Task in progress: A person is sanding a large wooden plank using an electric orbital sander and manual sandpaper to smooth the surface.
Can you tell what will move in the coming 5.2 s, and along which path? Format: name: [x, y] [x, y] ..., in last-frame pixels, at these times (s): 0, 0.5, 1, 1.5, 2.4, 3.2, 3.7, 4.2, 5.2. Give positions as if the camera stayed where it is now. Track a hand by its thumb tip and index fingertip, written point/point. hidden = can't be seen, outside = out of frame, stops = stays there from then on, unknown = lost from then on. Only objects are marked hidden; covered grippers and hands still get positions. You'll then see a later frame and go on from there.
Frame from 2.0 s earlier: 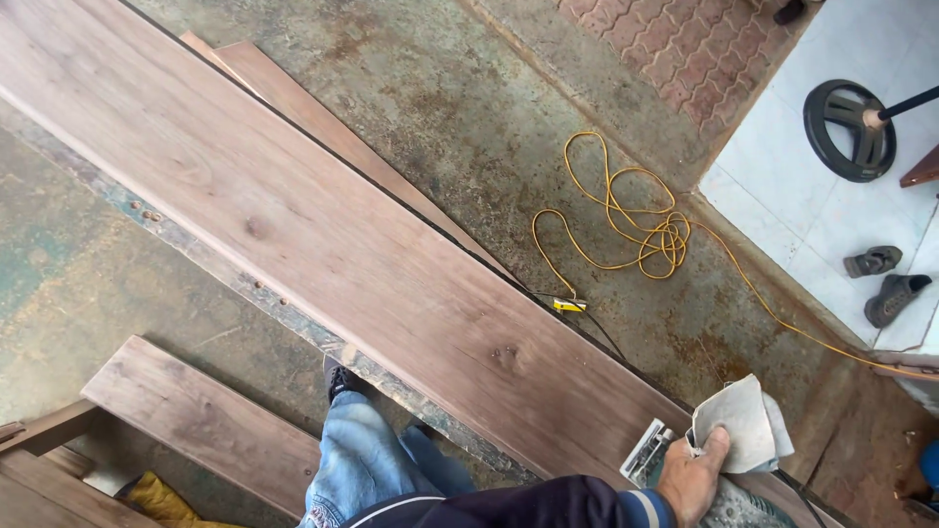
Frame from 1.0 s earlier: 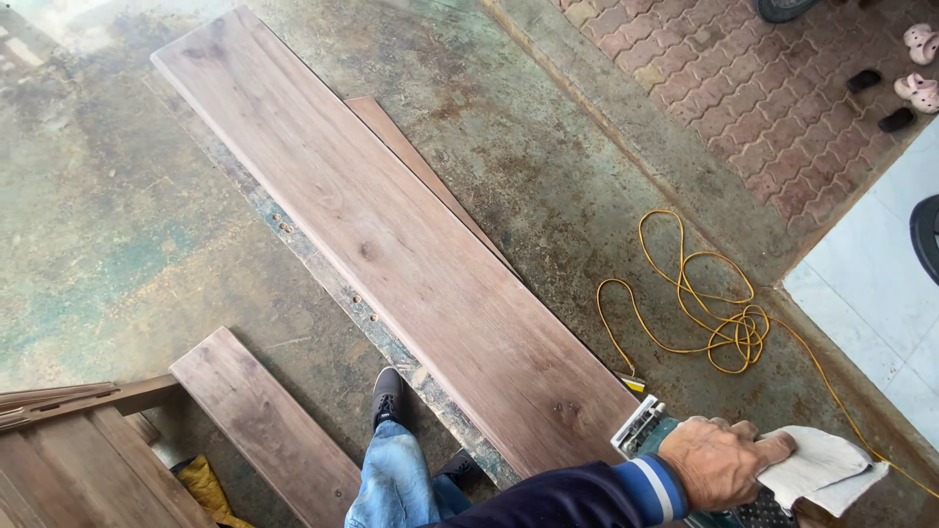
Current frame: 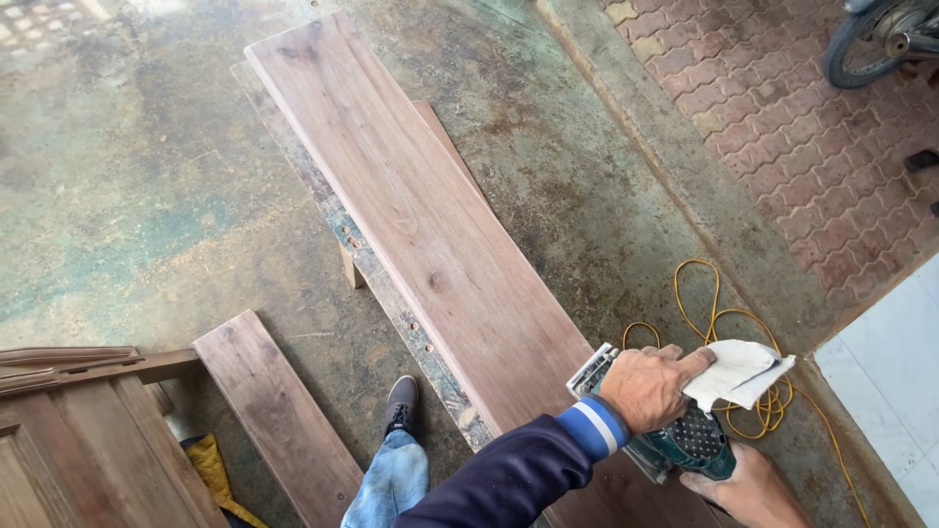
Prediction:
teal electric orbital sander: [663, 422] [576, 308] [471, 203] [492, 244] outside outside [634, 460] [509, 332] [462, 305]
folded grey-white sandpaper sheets: [737, 374] [619, 233] [487, 116] [517, 164] outside outside [703, 428] [545, 267] [486, 238]
left hand: [684, 397]/[711, 351] [589, 259]/[597, 224] [466, 145]/[472, 115] [491, 192]/[502, 158] outside outside [657, 444]/[676, 405] [518, 286]/[527, 258] [460, 250]/[470, 230]
right hand: [682, 473]/[704, 443] [598, 355]/[619, 341] [492, 247]/[509, 228] [510, 292]/[527, 276] unknown

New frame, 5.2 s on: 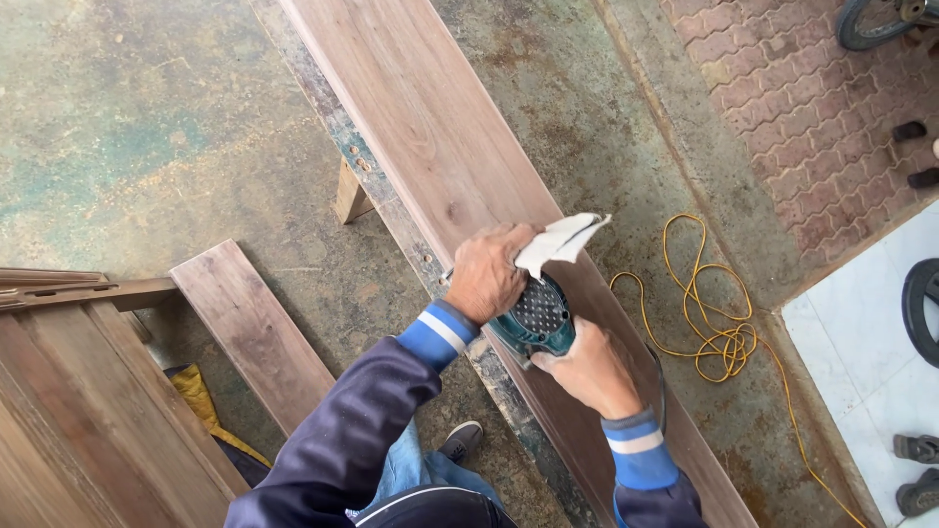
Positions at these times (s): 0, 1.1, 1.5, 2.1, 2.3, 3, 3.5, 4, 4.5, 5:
teal electric orbital sander: [522, 311] outside outside [592, 432] [559, 361] [466, 235] [401, 137] outside outside [511, 145]
folded grey-white sandpaper sheets: [559, 242] outside outside [651, 395] [602, 316] [485, 156] [410, 47] outside outside [557, 94]
left hand: [527, 254]/[540, 232] outside outside [605, 415]/[623, 374] [561, 340]/[572, 305] [456, 189]/[456, 156] [385, 67]/[394, 31] outside outside [518, 100]/[534, 81]

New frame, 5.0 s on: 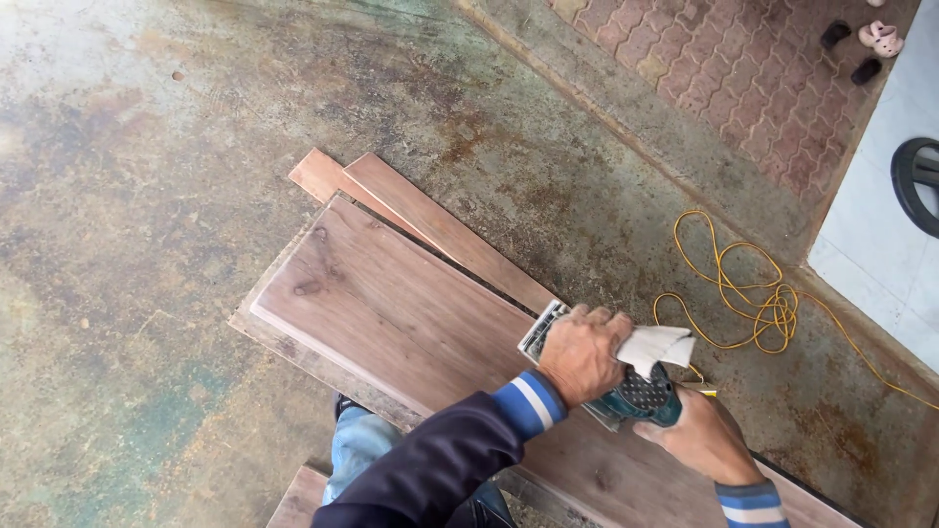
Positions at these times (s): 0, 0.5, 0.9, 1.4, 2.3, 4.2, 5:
teal electric orbital sander: [610, 378] [746, 467] [710, 443] [551, 327] [328, 249] [599, 452] [328, 261]
folded grey-white sandpaper sheets: [654, 348] [842, 479] [783, 440] [570, 269] [329, 169] [634, 417] [335, 183]
left hand: [615, 359]/[620, 332] [789, 475]/[790, 442] [737, 448]/[738, 416] [546, 288]/[543, 275] [311, 185]/[304, 182] [602, 433]/[598, 415] [303, 196]/[305, 200]
right hand: [635, 428]/[654, 404] [796, 504]/[800, 470] [749, 467]/[756, 422] [584, 365]/[593, 334] [365, 290]/[382, 259] [621, 483]/[631, 428] [362, 308]/[385, 277]

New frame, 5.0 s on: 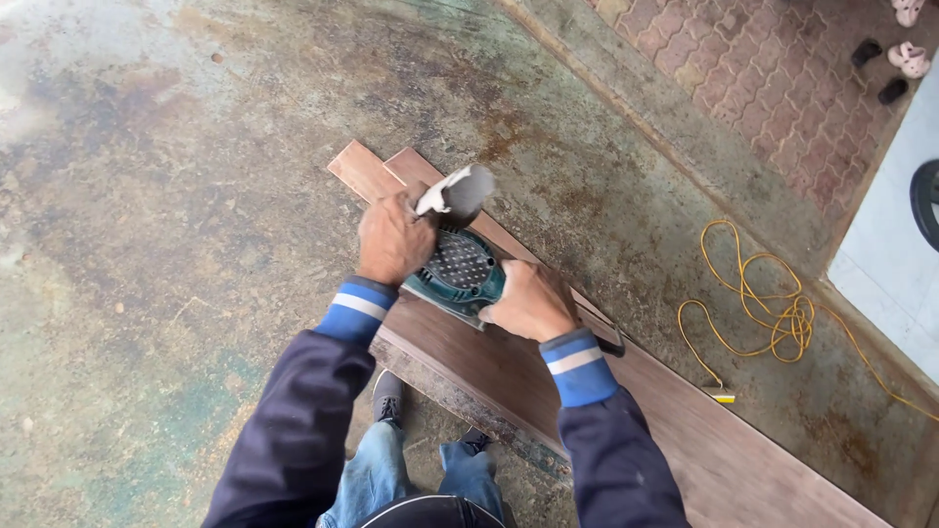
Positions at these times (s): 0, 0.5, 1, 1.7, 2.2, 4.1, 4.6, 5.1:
teal electric orbital sander: [446, 271] [517, 344] [783, 501] outside [726, 510] outside outside [617, 514]
folded grey-white sandpaper sheets: [456, 195] [526, 278] [849, 474] outside [765, 461] outside outside [622, 438]
left hand: [426, 207]/[424, 211] [513, 283]/[501, 288] [802, 480]/[803, 466] outside [737, 478]/[730, 459] outside outside [593, 456]/[602, 451]
right hand: [481, 319]/[497, 287] [569, 388]/[570, 366] outside outside unknown

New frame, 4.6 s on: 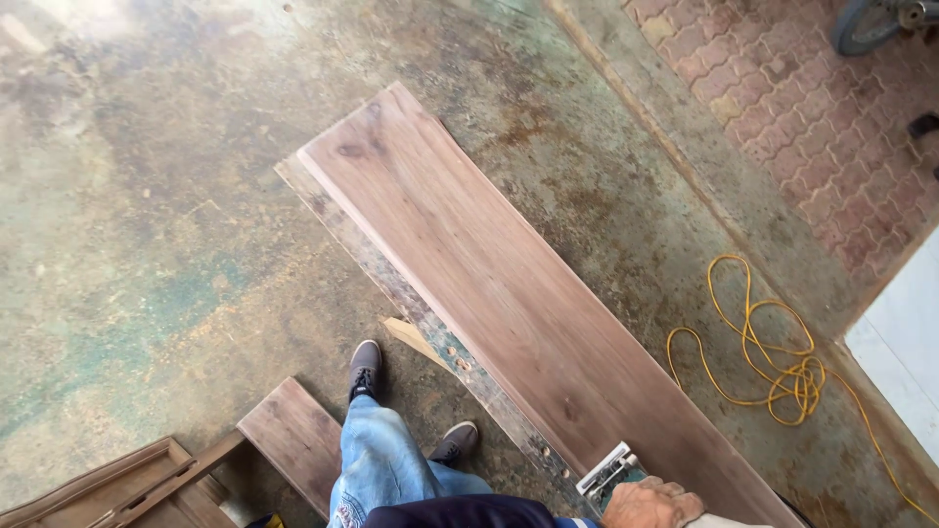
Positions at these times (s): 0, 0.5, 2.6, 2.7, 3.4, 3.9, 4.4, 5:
teal electric orbital sander: [628, 499] [503, 370] [593, 319] [573, 297] [359, 80] [368, 149] [613, 413] [704, 480]
folded grey-white sandpaper sheets: [719, 522] [520, 298] [647, 276] [602, 225] outside [379, 74] [444, 127] [297, 93]
left hand: [686, 519]/[691, 514] [489, 311]/[499, 309] [608, 294]/[611, 282] [567, 240]/[570, 235] outside [364, 63]/[364, 77] [434, 123]/[436, 120] [297, 91]/[299, 97]

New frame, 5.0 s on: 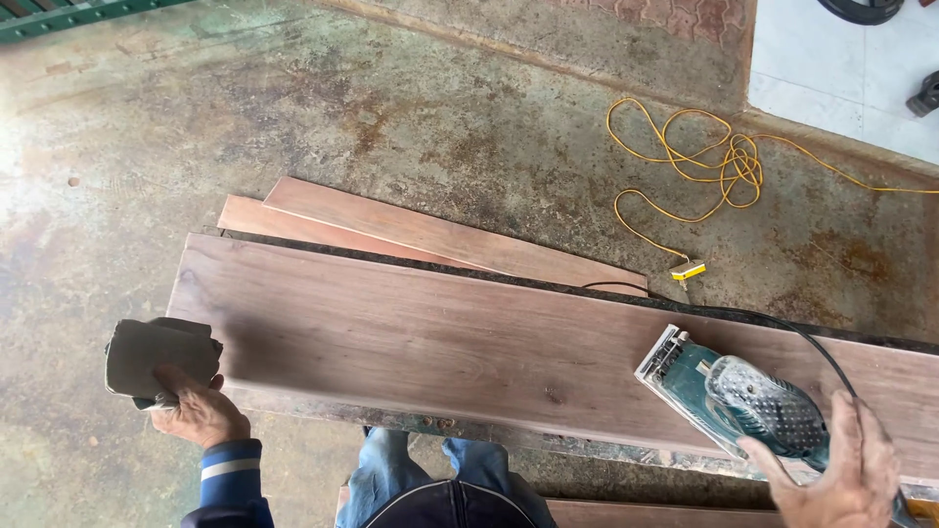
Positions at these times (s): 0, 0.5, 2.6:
folded grey-white sandpaper sheets: [161, 361] [112, 415] [128, 39]
left hand: [160, 366]/[166, 357] [109, 418]/[106, 409] [79, 45]/[110, 48]
right hand: [726, 451]/[808, 396] [454, 322]/[488, 285] [397, 213]/[435, 234]

